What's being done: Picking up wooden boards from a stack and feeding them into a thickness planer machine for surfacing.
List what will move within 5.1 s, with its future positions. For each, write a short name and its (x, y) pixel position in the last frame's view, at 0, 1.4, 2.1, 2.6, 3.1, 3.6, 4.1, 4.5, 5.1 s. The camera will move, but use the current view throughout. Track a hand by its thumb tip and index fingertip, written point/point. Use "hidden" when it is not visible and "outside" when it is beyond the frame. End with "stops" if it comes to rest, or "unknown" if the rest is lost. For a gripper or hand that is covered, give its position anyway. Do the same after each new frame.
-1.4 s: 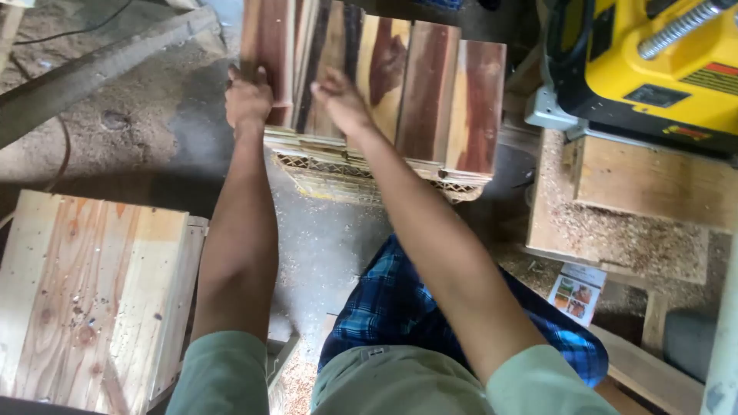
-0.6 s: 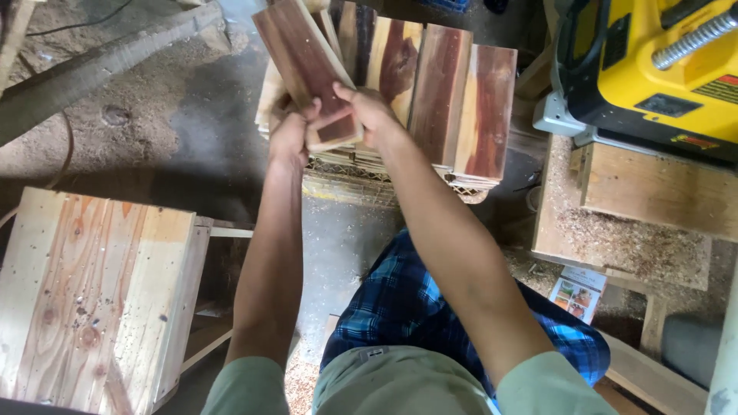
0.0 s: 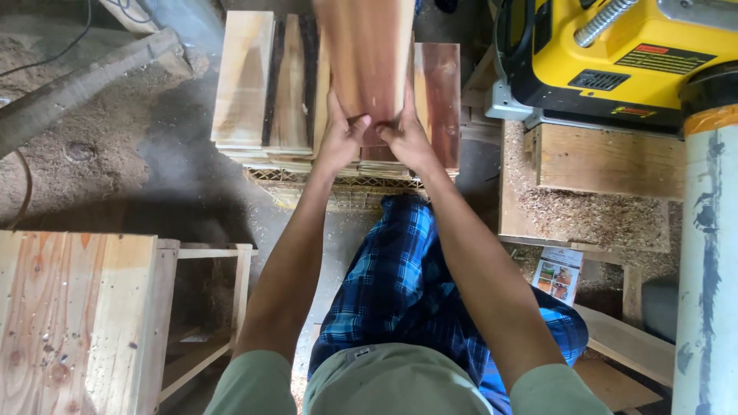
reddish-brown wooden boards: (367, 52) (436, 99) (434, 92) stops
tan wooden board with brown patch: hidden (607, 133) (607, 133) (607, 133) (604, 150) (585, 190) (594, 188) (505, 124) (241, 93)
left hand: (368, 115)/(336, 77) (443, 176)/(431, 124) (429, 173)/(429, 124) (564, 181)/(578, 149) (606, 199)/(603, 172) (564, 224)/(554, 195) (534, 232)/(541, 207) (452, 180)/(446, 162) (221, 138)/(209, 128)
right hand: (371, 132)/(401, 73) (453, 122)/(466, 114) (454, 142)/(464, 133) (631, 196)/(641, 191) (627, 182)/(650, 169) (579, 231)/(584, 224) (563, 257)/(580, 235) (495, 207)/(502, 183) (259, 138)/(270, 125)

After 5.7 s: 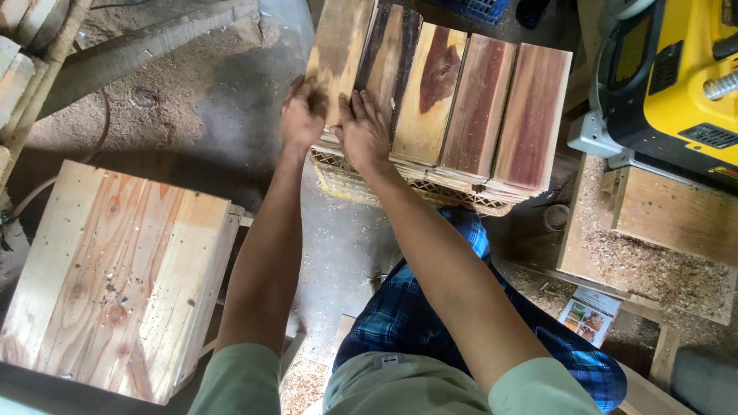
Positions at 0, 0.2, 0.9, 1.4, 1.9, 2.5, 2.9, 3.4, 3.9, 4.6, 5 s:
left hand: (327, 104)/(318, 81) (322, 100)/(314, 65) (322, 97)/(311, 72) (322, 98)/(311, 74) (337, 104)/(329, 78) (488, 171)/(489, 147) (630, 231)/(649, 207) (634, 241)/(653, 217) stops
right hand: (332, 130)/(341, 98) (329, 128)/(343, 97) (338, 132)/(339, 99) (347, 136)/(343, 102) (365, 148)/(357, 113) (525, 204)/(552, 176) (632, 244)/(681, 235) (646, 253)/(676, 245) (650, 258)/(672, 246) (643, 257)/(665, 244) (650, 258)/(672, 244)

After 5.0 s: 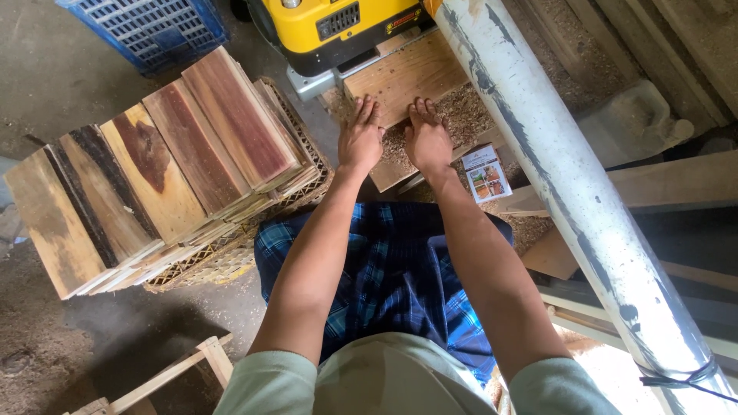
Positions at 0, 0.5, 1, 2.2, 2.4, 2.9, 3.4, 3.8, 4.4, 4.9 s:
pale wooden board with gray knot: (398, 41) (398, 41) (398, 41) (420, 114) (405, 126) (349, 124) (145, 199) (131, 215) (133, 183) (138, 174)
left hand: (382, 130)/(378, 104) (384, 131)/(378, 104) (394, 123)/(385, 95) (389, 157)/(373, 140) (379, 167)/(374, 150) (334, 196)/(327, 174) (178, 253)/(169, 242) (176, 262)/(143, 262) (174, 238)/(133, 225) (177, 235)/(133, 219)
right hand: (407, 131)/(411, 107) (406, 131)/(411, 106) (419, 99)/(418, 87) (414, 154)/(419, 144) (406, 175)/(408, 157) (374, 190)/(376, 167) (208, 235)/(204, 208) (187, 261)/(172, 226) (196, 230)/(175, 213) (205, 222)/(179, 199)

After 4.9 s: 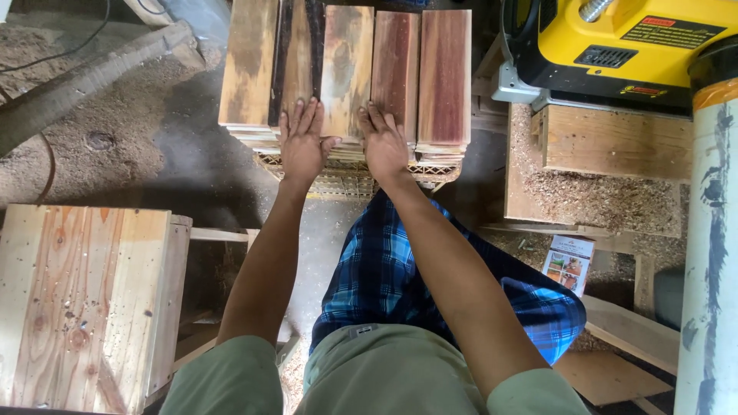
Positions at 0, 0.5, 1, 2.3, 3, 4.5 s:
left hand: (341, 140)/(322, 105) (372, 155)/(361, 128) (493, 175)/(495, 143) (556, 186)/(577, 159) (566, 171)/(573, 141) (554, 169)/(561, 143)
right hand: (362, 145)/(361, 114) (377, 167)/(383, 141) (544, 183)/(569, 162) (566, 185)/(587, 162) (572, 189)/(590, 161) (637, 144)/(651, 160)

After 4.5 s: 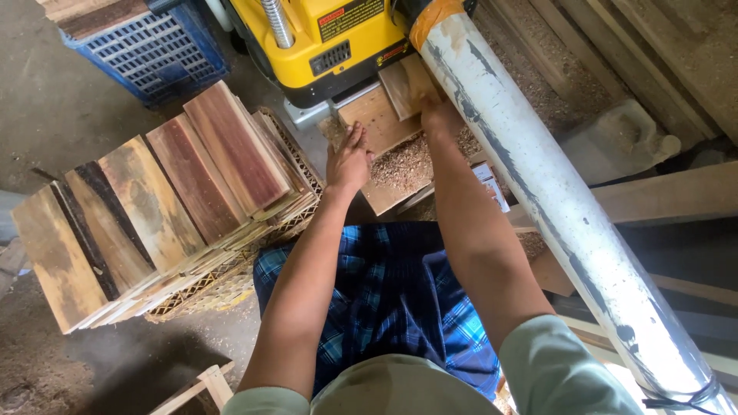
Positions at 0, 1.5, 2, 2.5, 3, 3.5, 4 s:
pale wooden board with gray streaks: (408, 86) (385, 133) (362, 153) (259, 179) (209, 219) (198, 212) (201, 202)
left hand: (374, 157)/(365, 133) (367, 219)/(359, 194) (340, 220)/(334, 200) (271, 247)/(259, 230) (229, 283)/(205, 273) (222, 273)/(197, 262) (225, 267)/(203, 256)
right hand: (416, 97)/(439, 98) (369, 205)/(357, 182) (379, 193)/(391, 173) (305, 238)/(306, 218) (252, 279)/(255, 236) (245, 261)/(237, 227) (253, 255)/(251, 224)

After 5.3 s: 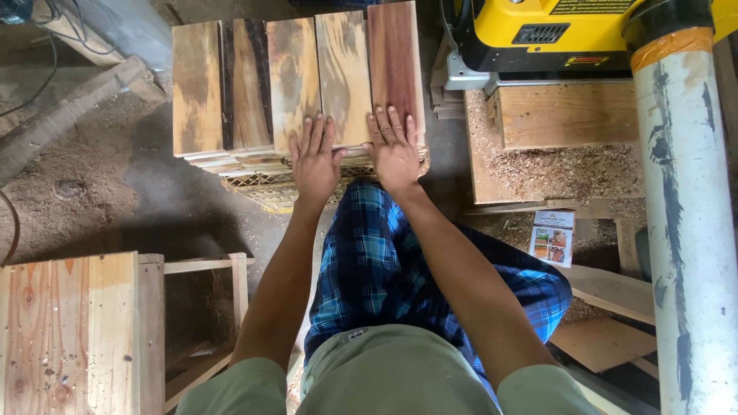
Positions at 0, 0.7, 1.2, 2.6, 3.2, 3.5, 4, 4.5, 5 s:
left hand: (344, 147)/(332, 117) (349, 146)/(336, 117) (353, 147)/(338, 117) (370, 147)/(366, 114) (454, 157)/(456, 131) (512, 162)/(519, 136) (512, 167)/(522, 138) (525, 127)/(525, 98) (521, 145)/(530, 106)
right hand: (362, 143)/(368, 113) (391, 118)/(420, 91) (394, 125)/(415, 96) (384, 149)/(386, 112) (474, 168)/(496, 135) (511, 169)/(546, 141) (521, 170)/(541, 145) (549, 122)/(568, 109) (543, 120)/(563, 114)

